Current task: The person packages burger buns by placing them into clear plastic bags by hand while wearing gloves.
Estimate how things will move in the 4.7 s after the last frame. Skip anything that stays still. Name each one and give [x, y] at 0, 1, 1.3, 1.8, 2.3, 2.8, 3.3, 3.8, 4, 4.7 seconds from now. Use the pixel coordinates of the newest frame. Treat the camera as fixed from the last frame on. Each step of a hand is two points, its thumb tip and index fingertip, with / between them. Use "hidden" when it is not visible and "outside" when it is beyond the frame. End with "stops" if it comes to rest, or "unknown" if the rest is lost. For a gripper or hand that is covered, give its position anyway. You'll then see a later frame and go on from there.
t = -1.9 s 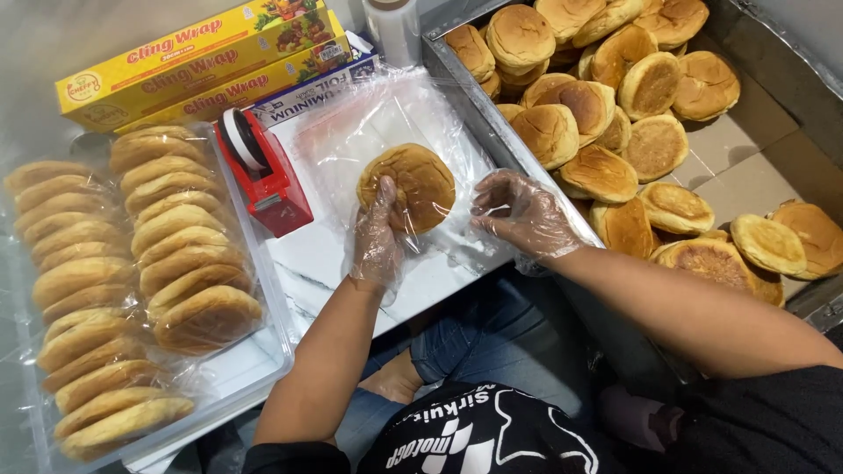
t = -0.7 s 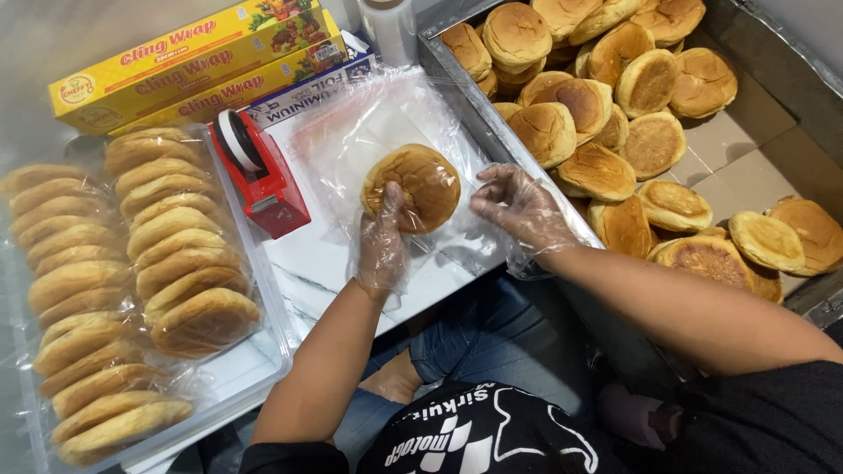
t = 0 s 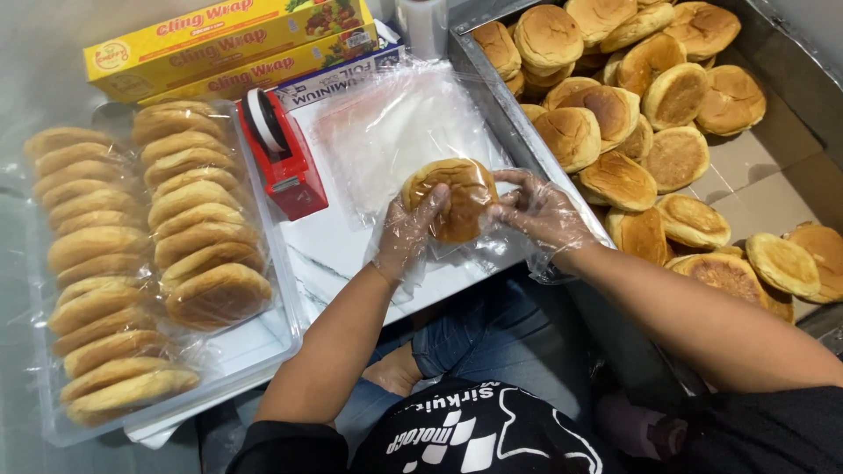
burger bun in clear bag: [450, 199] [411, 255] [408, 261] [405, 261] [404, 261] [401, 264] stops
left hand: [459, 183]/[449, 167] [423, 241]/[404, 224] [414, 250]/[399, 235] [412, 250]/[397, 236] [409, 251]/[396, 239] [405, 253]/[394, 241] [403, 257]/[392, 243] stops
right hand: [483, 214]/[488, 174] [496, 191]/[498, 195] [494, 197]/[499, 196] [493, 191]/[499, 189] [497, 187]/[501, 189] [494, 190]/[500, 188] [502, 171]/[508, 172] stops

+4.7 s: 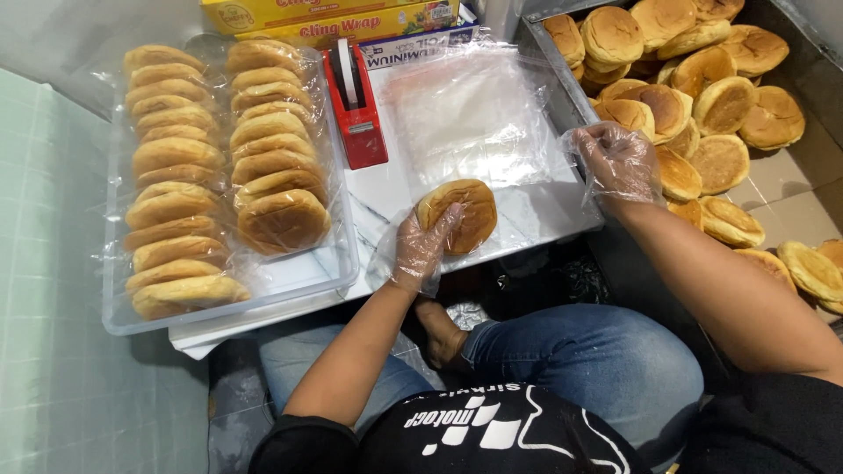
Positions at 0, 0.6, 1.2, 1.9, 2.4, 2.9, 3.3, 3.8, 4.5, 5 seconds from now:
right hand: [575, 130]/[577, 135] [573, 126]/[576, 133] [581, 129]/[578, 140] [546, 163]/[537, 180] [546, 154]/[550, 191] [541, 157]/[546, 188] [543, 150]/[552, 184] [543, 151]/[552, 186] [539, 155]/[549, 185] [538, 154]/[558, 193]

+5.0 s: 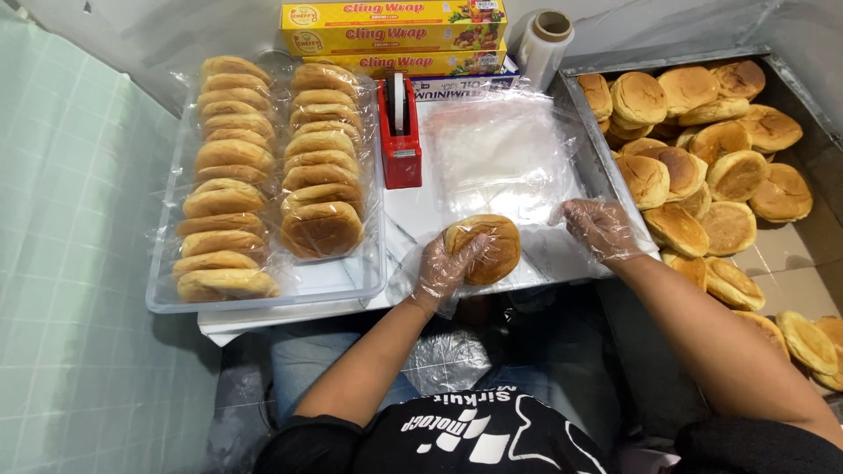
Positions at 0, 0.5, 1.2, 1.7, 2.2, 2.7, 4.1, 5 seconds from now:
burger bun in clear bag: [482, 249] [483, 247] [442, 259] [285, 235] [325, 253] [330, 247] [338, 241] [338, 241]
clear plastic bag: hidden hidden hidden hidden hidden hidden [517, 162] [574, 181]
left hand: [487, 237]/[477, 234] [489, 233]/[478, 226] [446, 251]/[429, 227] [295, 258]/[280, 217] [344, 265]/[330, 253] [328, 249]/[326, 220] [529, 194]/[524, 172] [568, 211]/[557, 180]
right hand: [563, 199]/[577, 237] [546, 223]/[559, 246] [538, 253]/[526, 231] [539, 252]/[525, 236] [536, 255]/[525, 239] [532, 255]/[524, 242] [593, 188]/[583, 196] [604, 195]/[620, 165]

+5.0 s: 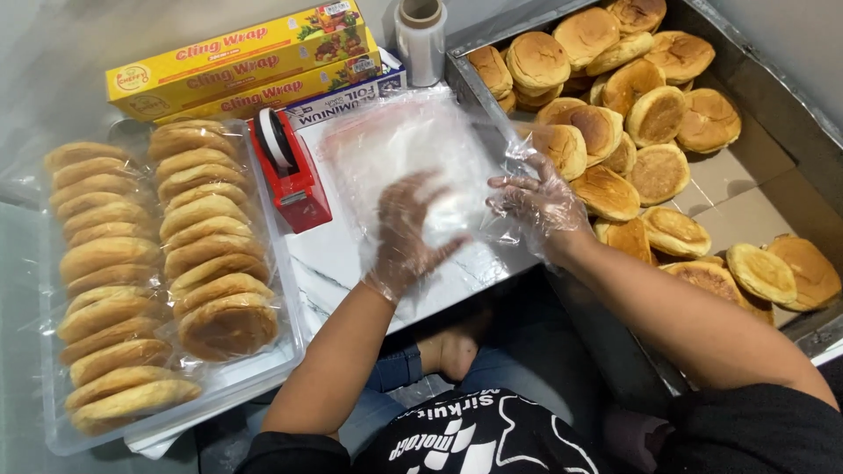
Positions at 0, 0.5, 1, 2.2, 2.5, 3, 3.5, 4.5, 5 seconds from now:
golden burger bun: [606, 192] [606, 192] [606, 192] [606, 192] [606, 192] [600, 194] [597, 193] [497, 274] [488, 285]
clear plastic bag: [481, 178] [471, 201] [483, 228] [485, 255] [489, 258] [491, 254] [491, 256] [449, 200] [478, 231]
left hand: [466, 228]/[445, 199] [434, 193]/[436, 191] [459, 223]/[459, 220] [463, 226]/[473, 225] [462, 233]/[472, 230] [462, 225]/[472, 221] [462, 228]/[474, 224] [432, 213]/[448, 201] [434, 245]/[461, 234]
right hand: [508, 192]/[518, 154] [519, 177]/[570, 117] [482, 226]/[492, 196] [530, 208]/[520, 172] [607, 171]/[626, 152] [592, 189]/[620, 164] [603, 195]/[621, 190] [518, 265]/[500, 235] [508, 282]/[479, 212]

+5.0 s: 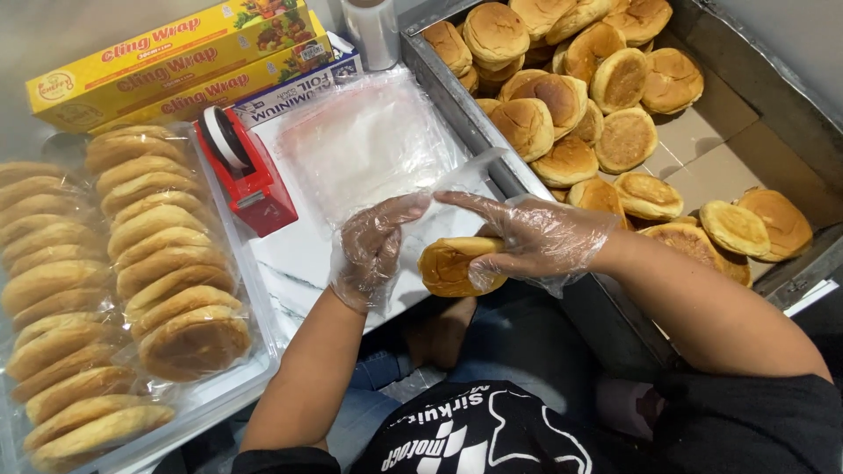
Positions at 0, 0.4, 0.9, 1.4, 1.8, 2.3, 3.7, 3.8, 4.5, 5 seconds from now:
golden burger bun: [462, 266] [468, 267] [457, 201] [425, 192] [429, 171] [435, 159] [419, 184] [409, 179] [416, 193] [430, 199]
clear plastic bag: [445, 211] [450, 216] [443, 208] [422, 197] [432, 181] [441, 173] [437, 190] [430, 187] [440, 195] [448, 201]
left hand: [395, 228]/[424, 215] [404, 219]/[418, 219] [412, 224]/[413, 219] [453, 247]/[459, 235] [384, 191]/[356, 161] [391, 179]/[385, 152] [430, 208]/[411, 180] [423, 202]/[402, 174] [414, 193]/[407, 166] [450, 209]/[436, 178]
right hand: [478, 259]/[441, 190] [482, 262]/[450, 216] [472, 198]/[460, 183] [467, 221]/[460, 198] [453, 194]/[445, 174] [464, 182]/[458, 163] [445, 215]/[455, 206] [449, 199]/[459, 181] [453, 195]/[462, 173] [456, 207]/[463, 191]

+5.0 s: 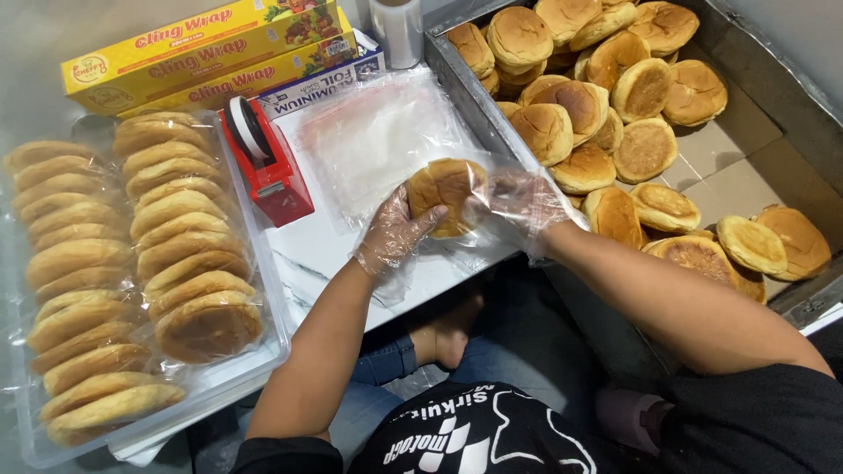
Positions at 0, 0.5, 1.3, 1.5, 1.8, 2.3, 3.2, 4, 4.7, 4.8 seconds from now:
golden burger bun: [447, 198] [451, 193] [394, 164] [399, 165] [428, 171] [455, 208] [426, 215] [425, 228] [436, 238] [440, 230]
clear plastic bag: [464, 201] [464, 200] [420, 172] [420, 174] [443, 176] [453, 199] [428, 200] [427, 225] [432, 238] [435, 233]
left hand: [466, 208]/[454, 177] [461, 212]/[435, 172] [402, 176]/[369, 152] [401, 179]/[375, 146] [430, 180]/[416, 147] [410, 171]/[417, 166] [365, 169]/[370, 194] [375, 199]/[380, 234] [396, 209]/[397, 237] [406, 216]/[390, 188]
right hand: [471, 207]/[479, 192] [493, 190]/[490, 189] [499, 200]/[493, 145] [458, 217]/[459, 168] [481, 191]/[468, 171] [470, 176]/[456, 171] [467, 184]/[478, 203] [464, 203]/[476, 191] [446, 250]/[435, 223] [453, 246]/[442, 224]

